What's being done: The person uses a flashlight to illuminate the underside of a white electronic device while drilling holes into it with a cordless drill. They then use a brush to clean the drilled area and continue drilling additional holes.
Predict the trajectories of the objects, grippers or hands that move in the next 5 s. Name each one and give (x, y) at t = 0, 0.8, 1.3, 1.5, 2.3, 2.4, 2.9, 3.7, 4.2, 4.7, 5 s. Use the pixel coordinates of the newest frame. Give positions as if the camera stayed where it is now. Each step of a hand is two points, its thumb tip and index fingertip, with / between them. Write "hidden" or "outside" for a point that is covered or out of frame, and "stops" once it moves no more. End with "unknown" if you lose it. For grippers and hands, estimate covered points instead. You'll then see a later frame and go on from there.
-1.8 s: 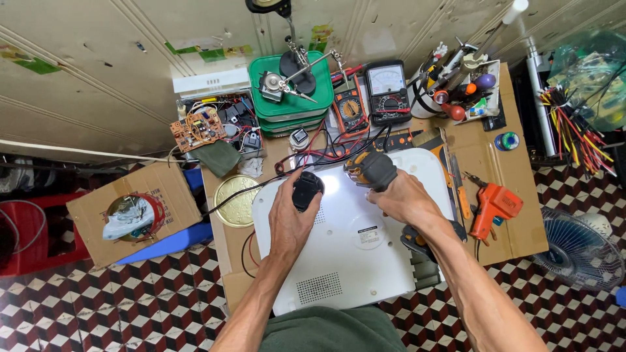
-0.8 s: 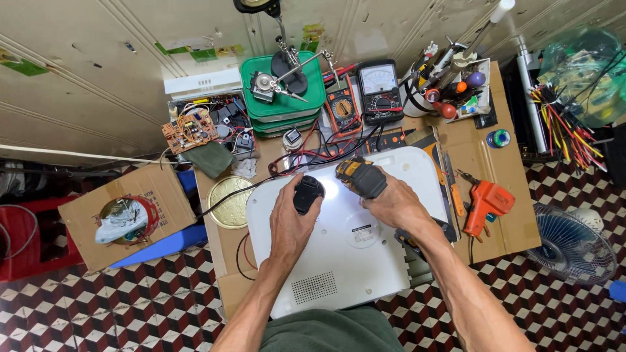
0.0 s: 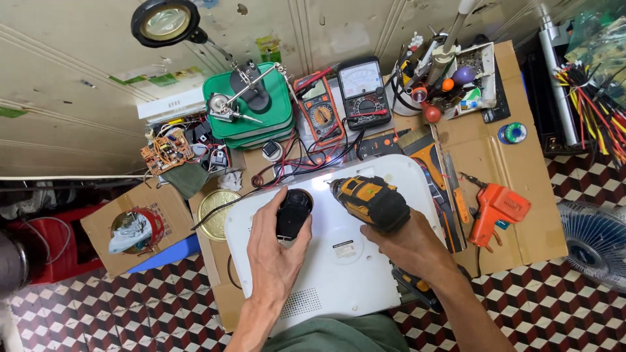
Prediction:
black flashlight: (293, 212) (341, 194) (332, 195) (323, 198) (273, 206) (280, 205) (302, 210) (335, 205) (332, 206) (332, 201) (339, 195)
yellow and black cordless drill: (379, 209) (465, 232) (413, 217) (407, 209) (398, 190) (397, 185) (396, 190) (394, 183) (393, 179) (395, 179) (438, 201)
left hand: (307, 221)/(283, 190) (351, 203)/(336, 172) (345, 204)/(323, 174) (337, 206)/(313, 176) (289, 209)/(261, 185) (295, 210)/(268, 187) (316, 217)/(291, 190) (349, 213)/(326, 181) (346, 214)/(324, 182) (346, 210)/(324, 178) (353, 204)/(332, 171)
right hand: (366, 232)/(377, 231) (439, 242)/(438, 223) (394, 236)/(398, 234) (392, 228)/(397, 229) (404, 208)/(392, 175) (401, 211)/(400, 187) (386, 212)/(396, 199) (382, 206)/(393, 193) (381, 202)/(394, 182) (382, 204)/(396, 196) (414, 222)/(420, 214)

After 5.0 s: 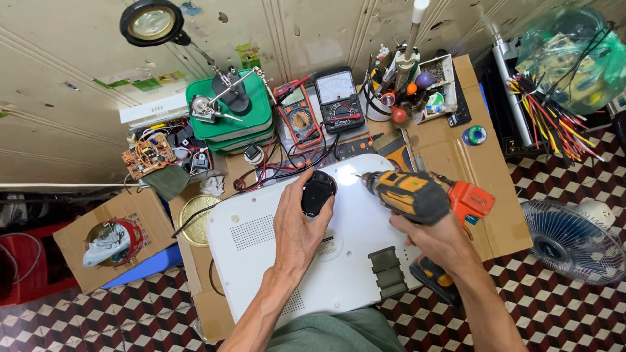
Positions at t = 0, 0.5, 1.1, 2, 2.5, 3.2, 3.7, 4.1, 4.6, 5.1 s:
black flashlight: (318, 193) (369, 185) (384, 166) (361, 174) (336, 218) (339, 248) (368, 223) (366, 213) stops
yellow and black cordless drill: (413, 201) (452, 226) (441, 217) (435, 194) (428, 183) (416, 180) (409, 176) (404, 175) (410, 182) (427, 198)
left hand: (330, 201)/(311, 170) (377, 196)/(366, 163) (389, 179)/(381, 143) (372, 184)/(355, 152) (349, 229)/(329, 193) (353, 259)/(331, 224) (381, 231)/(357, 202) (380, 220)/(357, 192) stops
right hand: (391, 222)/(396, 215) (428, 235)/(430, 221) (422, 226)/(424, 225) (424, 210)/(434, 201) (421, 208)/(427, 200) (407, 203)/(407, 193) (408, 199)/(411, 184) (406, 200)/(410, 187) (406, 209)/(413, 195) (414, 225)/(418, 219)

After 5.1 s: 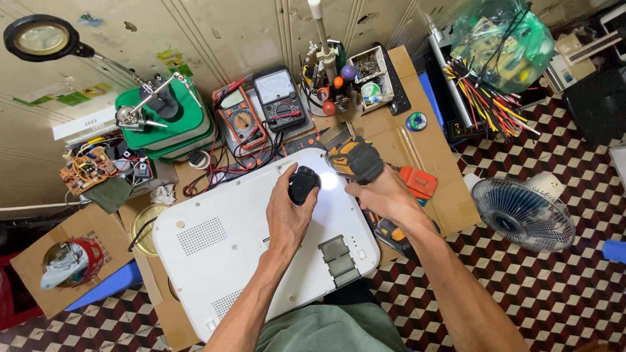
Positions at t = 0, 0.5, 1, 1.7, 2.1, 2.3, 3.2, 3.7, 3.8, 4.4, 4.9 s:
black flashlight: (303, 184) (324, 215) (327, 221) (314, 214) (312, 212) (310, 212) (317, 218) stops
yellow and black cordless drill: (358, 164) (417, 250) (401, 250) (379, 224) (376, 238) (383, 238) (385, 238) (386, 236) stops
left hand: (315, 191)/(293, 165) (331, 225)/(320, 194) (334, 235)/(324, 198) (324, 223)/(304, 191) (322, 220)/(302, 189) (322, 222)/(302, 190) (328, 227)/(308, 195) stops
right hand: (349, 192)/(355, 186) (391, 265)/(391, 255) (374, 265)/(378, 262) (366, 242)/(376, 239) (375, 253)/(376, 226) (372, 259)/(380, 244) (374, 248)/(382, 236) (379, 249)/(388, 237) (380, 251)/(389, 240) (383, 253)/(391, 248) (384, 252)/(392, 247)

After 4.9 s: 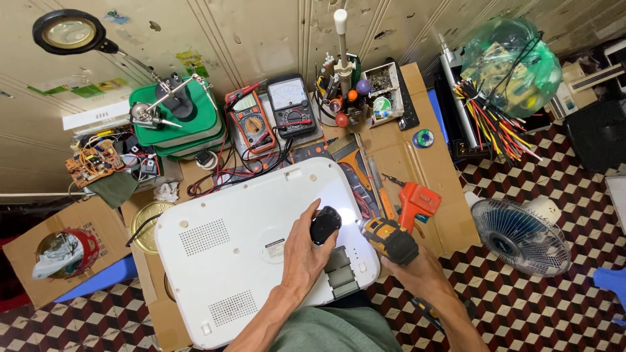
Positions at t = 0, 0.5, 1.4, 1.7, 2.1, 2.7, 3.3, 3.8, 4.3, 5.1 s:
black flashlight: (325, 224) (321, 224) (300, 224) (289, 229) (290, 239) (285, 250) (278, 286) (275, 216) (287, 197) (276, 199)
yellow and black cordless drill: (393, 243) (392, 245) (481, 230) (466, 226) (451, 211) (460, 205) stops
left hand: (336, 234)/(317, 201) (332, 233)/(313, 201) (312, 230)/(290, 200) (303, 236)/(278, 210) (304, 244)/(280, 223) (297, 279)/(274, 253) (286, 295)/(265, 262) (291, 217)/(264, 201) (299, 199)/(271, 187) (289, 199)/(262, 191)
right hand: (385, 261)/(392, 257) (383, 263)/(390, 259) (465, 223)/(467, 213) (457, 219)/(452, 212) (440, 222)/(451, 227) (294, 258)/(292, 244) (287, 293)/(294, 263) (384, 87)/(384, 84) (346, 57)/(338, 51) (348, 59)/(342, 60)

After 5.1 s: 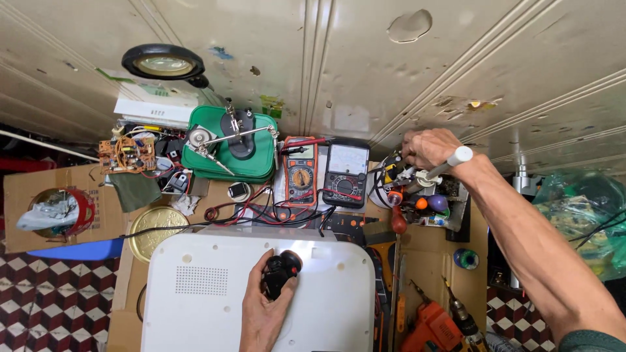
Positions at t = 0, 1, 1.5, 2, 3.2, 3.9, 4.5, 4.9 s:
black flashlight: (281, 272) (192, 292) (84, 337) outside outside outside (152, 336) (183, 331)
orange-handled paintbrush: (382, 249) (380, 256) outside outside outside outside outside outside
left hand: (294, 281)/(270, 254) (203, 305)/(184, 274) outside/(82, 314) outside/(76, 341) outside/(64, 334) outside/(115, 335) outside/(154, 305) (187, 347)/(182, 299)
right hand: (413, 161)/(406, 157) (390, 267)/(398, 269) outside outside outside outside outside (401, 343)/(403, 330)

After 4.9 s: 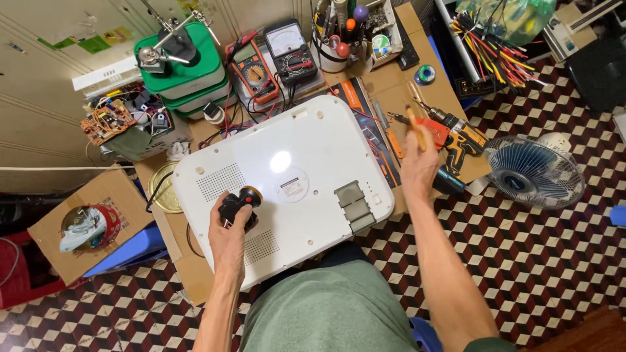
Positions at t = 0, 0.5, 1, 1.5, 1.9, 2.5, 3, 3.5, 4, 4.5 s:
black flashlight: (240, 207) (285, 206) (318, 242) (299, 231) (307, 224) (299, 219) (298, 220) (294, 218) (316, 218) (308, 219)
orange-handled paintbrush: (414, 121) (377, 98) stops
grey plastic sliding cover: (354, 206) (354, 206) (342, 207) (341, 208) (344, 208) (343, 210) (348, 217) (353, 223) stops
left hand: (247, 208)/(227, 193) (294, 215)/(276, 193) (320, 259)/(322, 223) (303, 245)/(300, 211) (311, 239)/(308, 205) (304, 234)/(301, 201) (302, 235)/(299, 202) (299, 233)/(296, 199) (317, 233)/(319, 198) (311, 234)/(310, 198)
right hand: (410, 136)/(408, 131) (393, 189)/(413, 180) (345, 226)/(340, 225) (347, 223)/(340, 224) (348, 223)/(342, 222) (351, 225)/(348, 227) (356, 232)/(356, 239) (361, 239)/(359, 239) stops

